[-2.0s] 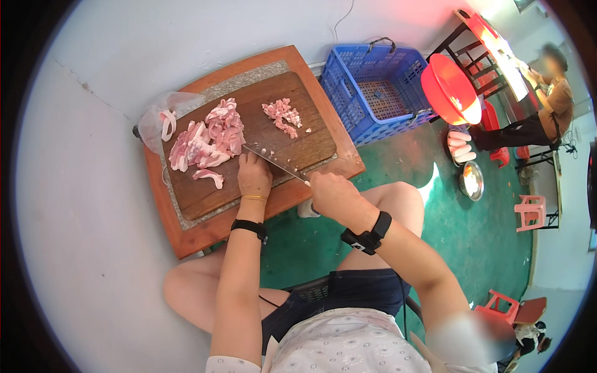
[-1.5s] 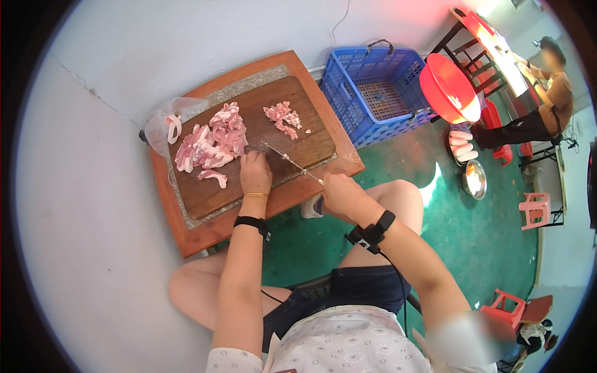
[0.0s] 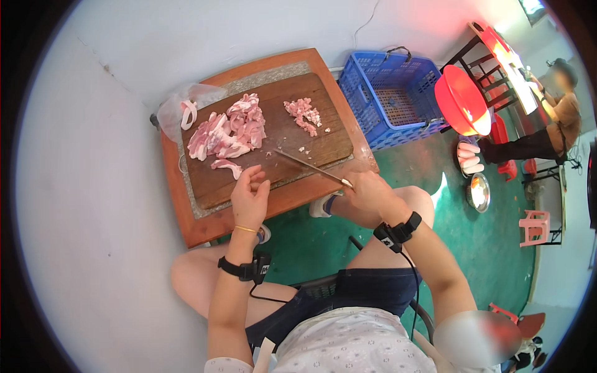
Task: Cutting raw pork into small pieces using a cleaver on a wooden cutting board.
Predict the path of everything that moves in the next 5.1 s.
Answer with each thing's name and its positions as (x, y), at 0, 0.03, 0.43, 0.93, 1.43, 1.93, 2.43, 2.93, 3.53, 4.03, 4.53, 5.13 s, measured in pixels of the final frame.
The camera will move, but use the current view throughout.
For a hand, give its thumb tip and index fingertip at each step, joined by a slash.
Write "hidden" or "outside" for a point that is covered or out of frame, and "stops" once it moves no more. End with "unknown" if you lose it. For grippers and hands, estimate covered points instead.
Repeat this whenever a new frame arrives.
steel cleaver with black handle: (319, 171) (319, 172) (318, 150) (325, 128) (332, 116) (304, 134) (306, 138) (308, 134) (307, 132) (308, 154) (307, 158) (312, 159)
lean pink pork slice: hidden hidden hidden hidden hidden hidden (235, 126) (286, 149) (288, 144) (292, 143) (294, 145) (302, 147)
left hand: (267, 182)/(260, 167) (265, 182)/(258, 167) (255, 183)/(247, 169) (263, 177)/(258, 164) (319, 136)/(305, 122) (234, 136)/(231, 129) (234, 127)/(237, 122) (274, 148)/(272, 138) (298, 153)/(295, 146) (289, 155)/(289, 144) (291, 158)/(292, 144) (290, 154)/(289, 142)
right hand: (348, 184)/(351, 183) (348, 183)/(350, 181) (344, 167)/(345, 166) (339, 154)/(343, 158) (336, 149)/(339, 149) (321, 166)/(322, 167) (318, 167)/(322, 166) (320, 163)/(325, 162) (320, 162)/(326, 162) (339, 176)/(346, 175) (341, 183)/(345, 182) (343, 183)/(347, 182)

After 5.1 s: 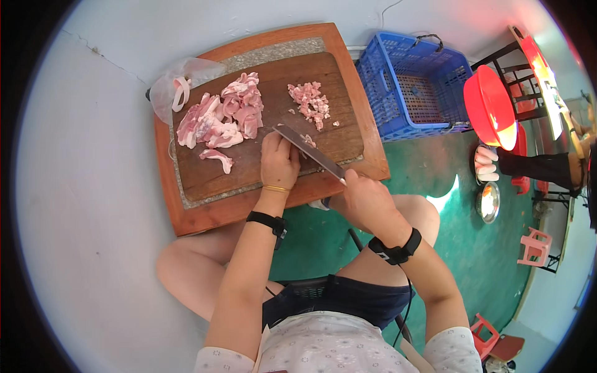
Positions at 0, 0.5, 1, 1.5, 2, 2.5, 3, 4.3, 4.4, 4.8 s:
steel cleaver with black handle: (315, 155) (311, 154) (308, 153) (311, 154) (316, 157) (308, 157) (320, 160) (312, 161) (310, 161) (297, 154)
lean pink pork slice: (306, 140) (303, 140) (304, 140) (303, 140) (302, 142) (299, 139) (300, 141) (294, 141) stops
right hand: (348, 187)/(352, 186) (345, 186)/(350, 184) (342, 184)/(347, 181) (348, 186)/(351, 185) (349, 186)/(353, 184) (343, 187)/(347, 185) (352, 192)/(357, 189) (347, 193)/(353, 190) (347, 191)/(353, 189) (333, 183)/(338, 181)

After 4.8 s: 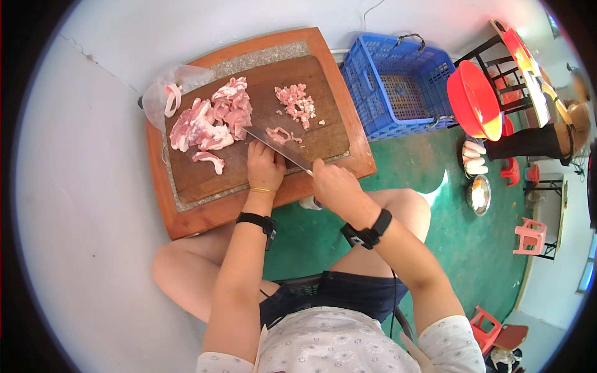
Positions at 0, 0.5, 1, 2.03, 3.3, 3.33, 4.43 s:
steel cleaver with black handle: (285, 154) (315, 153) (332, 137) (294, 168) (366, 163) (367, 163) (448, 190)
pink pork slice with fatty edge: hidden hidden hidden (238, 121) (179, 146) (177, 147) (149, 179)
left hand: (276, 149)/(277, 142) (272, 149)/(272, 141) (272, 142)/(278, 129) (242, 128)/(236, 124) (169, 134)/(172, 130) (165, 137)/(170, 131) (132, 166)/(141, 148)
right hand: (321, 180)/(325, 178) (340, 179)/(344, 176) (347, 175)/(349, 178) (321, 196)/(326, 196) (376, 189)/(380, 195) (377, 191)/(381, 196) (447, 198)/(446, 210)

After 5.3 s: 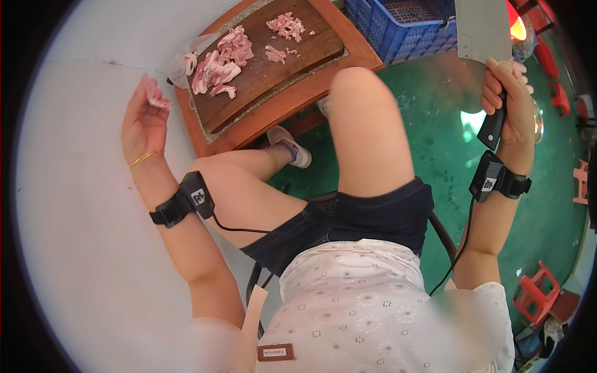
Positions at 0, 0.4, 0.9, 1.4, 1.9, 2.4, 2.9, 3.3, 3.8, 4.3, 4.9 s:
steel cleaver with black handle: (485, 37) (346, 21) (311, 65) (305, 68) (298, 73) (284, 69) (319, 66) (302, 71) (302, 75) (279, 70) (301, 72)
pink pork slice with fatty edge: (155, 95) (235, 75) (275, 73) (282, 68) (282, 67) (275, 63) (281, 66) (283, 65) (281, 67) (274, 64) (282, 68)
left hand: (139, 90)/(147, 78) (231, 70)/(231, 70) (265, 62)/(263, 69) (266, 78)/(259, 72) (280, 79)/(277, 66) (282, 78)/(278, 64) (280, 74)/(277, 66) (282, 77)/(276, 64) (281, 80)/(276, 65) (280, 79)/(278, 62) (278, 77)/(276, 70)
right hand: (493, 60)/(498, 75) (375, 62)/(386, 69) (342, 78)/(345, 78) (338, 87)/(344, 83) (340, 86)/(343, 81) (325, 82)/(326, 78) (359, 86)/(362, 82) (348, 82)/(349, 77) (347, 86)/(350, 81) (321, 80)/(320, 77) (345, 85)/(347, 80)

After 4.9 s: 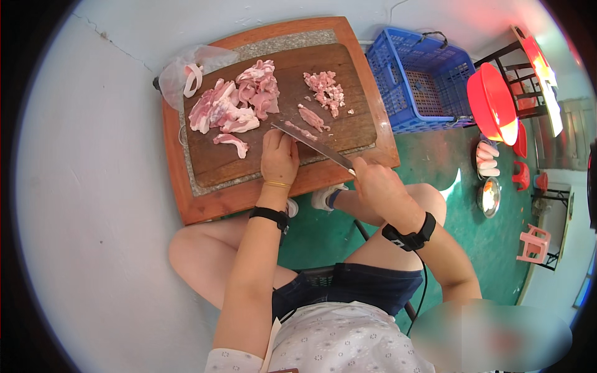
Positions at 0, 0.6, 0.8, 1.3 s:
right hand: (361, 178)/(363, 174) (350, 172)/(353, 167) (364, 180)/(367, 175) (359, 183)/(361, 176)

